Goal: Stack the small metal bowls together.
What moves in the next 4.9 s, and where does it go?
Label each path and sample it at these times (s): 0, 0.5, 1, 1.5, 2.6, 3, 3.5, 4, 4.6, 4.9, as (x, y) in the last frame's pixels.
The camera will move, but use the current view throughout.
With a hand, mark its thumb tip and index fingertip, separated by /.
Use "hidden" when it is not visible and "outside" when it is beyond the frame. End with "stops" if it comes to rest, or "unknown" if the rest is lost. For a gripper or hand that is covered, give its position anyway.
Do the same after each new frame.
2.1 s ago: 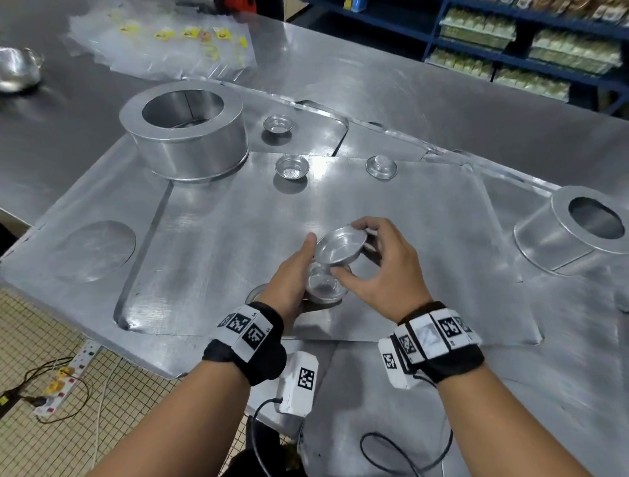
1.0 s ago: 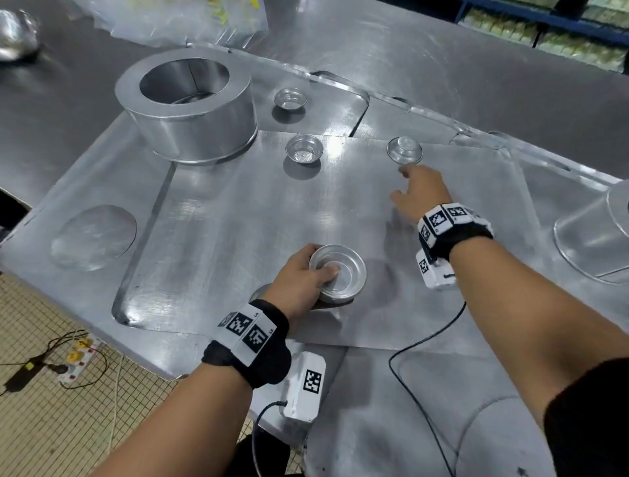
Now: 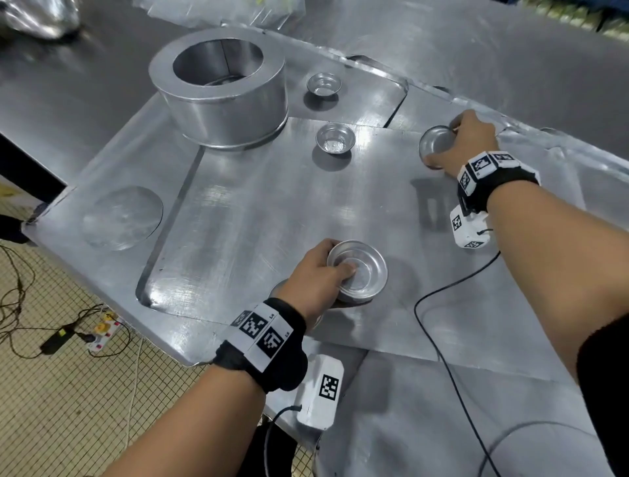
stack of small metal bowls: (357, 272) (360, 275) (367, 281) (336, 263) (291, 260) (312, 260) (339, 270) (338, 246) (286, 172) (272, 167)
small metal bowl: (436, 146) (417, 207) (365, 294) hidden hidden hidden hidden hidden hidden hidden
small metal bowl: (335, 140) (335, 140) (335, 140) (335, 140) (328, 146) (334, 169) (347, 254) (339, 242) hidden hidden
left hand: (354, 268)/(355, 256) (355, 243)/(363, 256) (370, 252)/(372, 255) (333, 259)/(337, 249) (286, 258)/(289, 247) (308, 260)/(310, 247) (334, 219)/(348, 237) (336, 246)/(338, 230) (283, 173)/(288, 164) (268, 167)/(274, 158)
right hand: (424, 160)/(453, 128) (395, 218)/(434, 176) (360, 303)/(397, 255) (358, 295)/(357, 246) (325, 166)/(346, 133) (331, 199)/(344, 148) (339, 295)/(344, 220) (362, 288)/(347, 212) (328, 125)/(339, 105) (316, 105)/(338, 84)

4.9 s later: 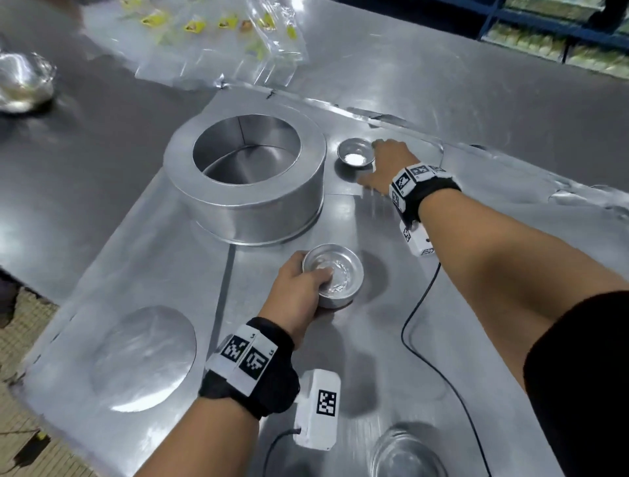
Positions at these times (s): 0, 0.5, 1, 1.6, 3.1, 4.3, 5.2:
stack of small metal bowls: (333, 275) (312, 287) (326, 301) (362, 373) (342, 417) (471, 203) (500, 126)
small metal bowl: (355, 153) (350, 157) (351, 200) (389, 410) hidden hidden hidden
stack of small metal bowls: (407, 457) (407, 457) (407, 457) (407, 457) (404, 449) (528, 229) (544, 147)
left hand: (330, 277)/(332, 262) (307, 284)/(307, 271) (329, 287)/(327, 284) (375, 388)/(376, 368) (324, 431)/(353, 413) (468, 203)/(482, 187) (502, 132)/(496, 126)
right hand: (355, 179)/(375, 153) (347, 166)/(364, 140) (343, 236)/(349, 178) outside/(365, 354) outside/(429, 471) (536, 240)/(550, 236) (564, 143)/(558, 157)

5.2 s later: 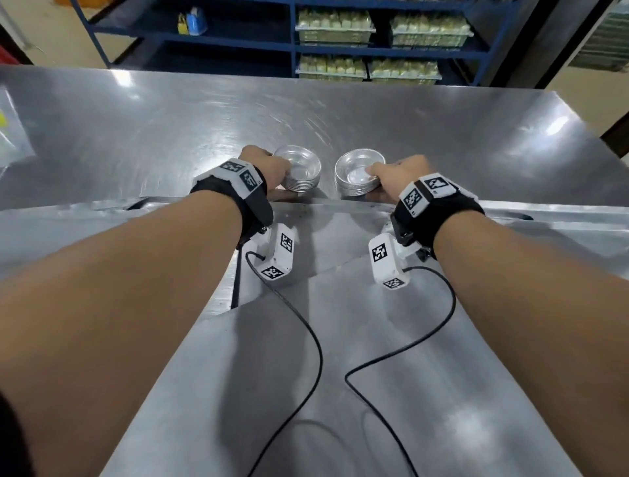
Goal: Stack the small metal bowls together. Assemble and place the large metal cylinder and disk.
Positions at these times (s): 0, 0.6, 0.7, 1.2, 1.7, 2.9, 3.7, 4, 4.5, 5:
left hand: (296, 178)/(289, 171) (309, 175)/(292, 179) (306, 172)/(292, 176) (494, 210)/(472, 223) outside unknown
right hand: (369, 167)/(377, 178) (360, 182)/(375, 187) (372, 179)/(386, 183) outside/(625, 252) outside unknown

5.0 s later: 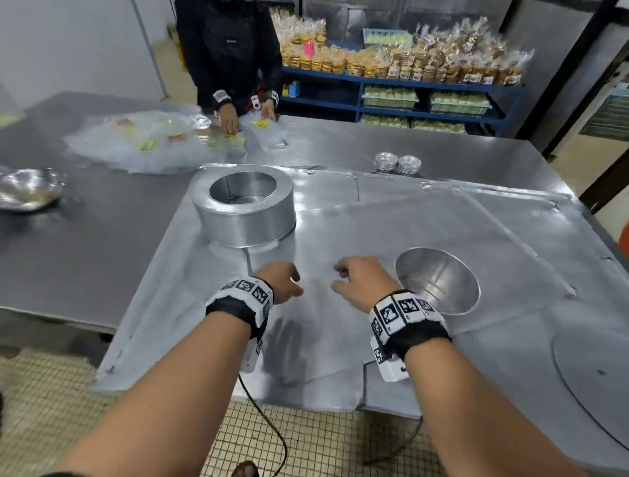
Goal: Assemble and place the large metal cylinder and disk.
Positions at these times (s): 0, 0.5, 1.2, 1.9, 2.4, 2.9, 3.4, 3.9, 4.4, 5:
small metal cylinder pan: (436, 285) (436, 285) (436, 285) (436, 285) (436, 285) (436, 285) (439, 292) (440, 250) (454, 212) (470, 149)
small metal disk: (211, 326) (211, 326) (212, 308) (368, 256) (451, 268) (440, 285) (437, 295) (440, 256) (454, 212) (470, 148)
left hand: (302, 289)/(297, 278) (199, 360)/(196, 310) (210, 299)/(199, 274) (365, 244)/(350, 223) (439, 246)/(427, 233) (417, 269)/(427, 274) (394, 270)/(396, 273) (397, 240)/(402, 248) (418, 227)/(424, 228) (452, 165)/(447, 162)
right hand: (333, 281)/(336, 267) (221, 338)/(235, 309) (226, 309)/(239, 280) (381, 252)/(394, 231) (473, 255)/(474, 240) (456, 278)/(448, 271) (473, 288)/(473, 294) (471, 264)/(469, 267) (473, 242)/(476, 232) (483, 174)/(484, 164)

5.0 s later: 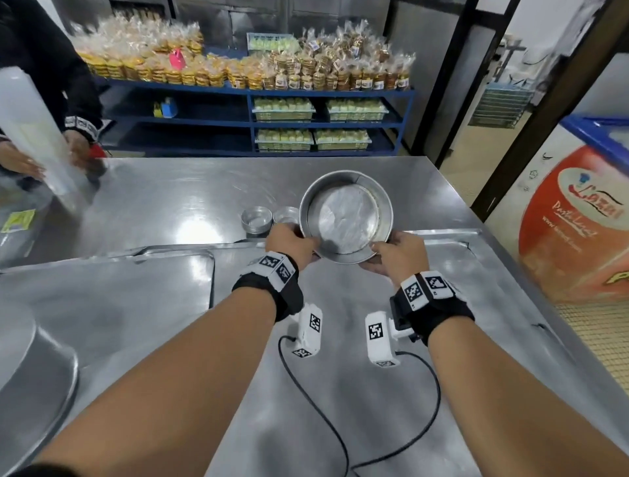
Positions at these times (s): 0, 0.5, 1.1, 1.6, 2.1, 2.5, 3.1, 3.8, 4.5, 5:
small metal cylinder pan: (346, 216) (342, 187) (337, 202) stops
small metal disk: (346, 218) (342, 195) (337, 206) hidden hidden hidden hidden hidden hidden hidden
large metal cylinder pan: (30, 384) (30, 384) (30, 384) (30, 384) (30, 384) outside outside (161, 337) (262, 422) (248, 467)
left hand: (325, 245)/(318, 240) (323, 206)/(321, 209) (319, 191)/(316, 197) (294, 207)/(291, 211) (62, 267)/(48, 272) outside outside outside outside/(124, 466) outside
right hand: (372, 250)/(370, 237) (361, 213)/(360, 210) (357, 201)/(361, 207) (331, 217)/(343, 219) (154, 255)/(173, 253) outside/(17, 358) outside/(58, 340) (217, 425)/(260, 377) outside outside

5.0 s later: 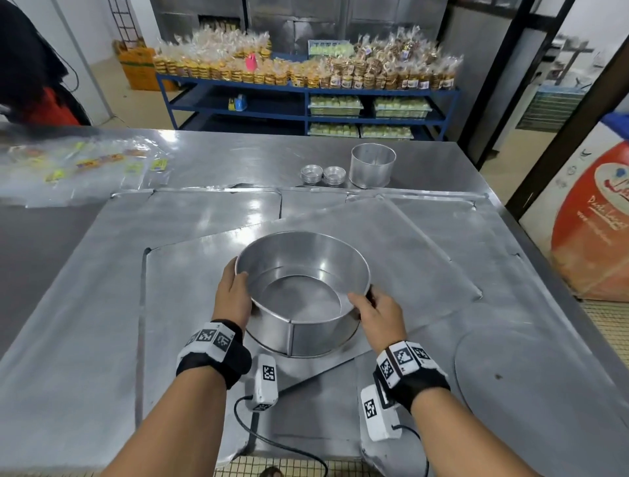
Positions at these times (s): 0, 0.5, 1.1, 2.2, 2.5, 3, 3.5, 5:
large metal cylinder pan: (302, 293) (291, 298) (264, 289) stops
large metal disk: (516, 386) (516, 386) hidden (604, 398) (598, 354) (470, 256) (323, 239) (291, 288)
left hand: (244, 275)/(253, 256) (237, 302)/(231, 278) (415, 294)/(403, 283) (550, 375)/(483, 315) (522, 327)/(474, 281) (414, 242)/(370, 200) (294, 236)/(252, 199) (310, 277)/(298, 232)
right hand: (349, 293)/(351, 297) (342, 312)/(343, 306) (429, 357)/(440, 329) (581, 409)/outside (576, 360)/outside (467, 262)/(508, 228) (355, 226)/(374, 205) (318, 312)/(322, 288)

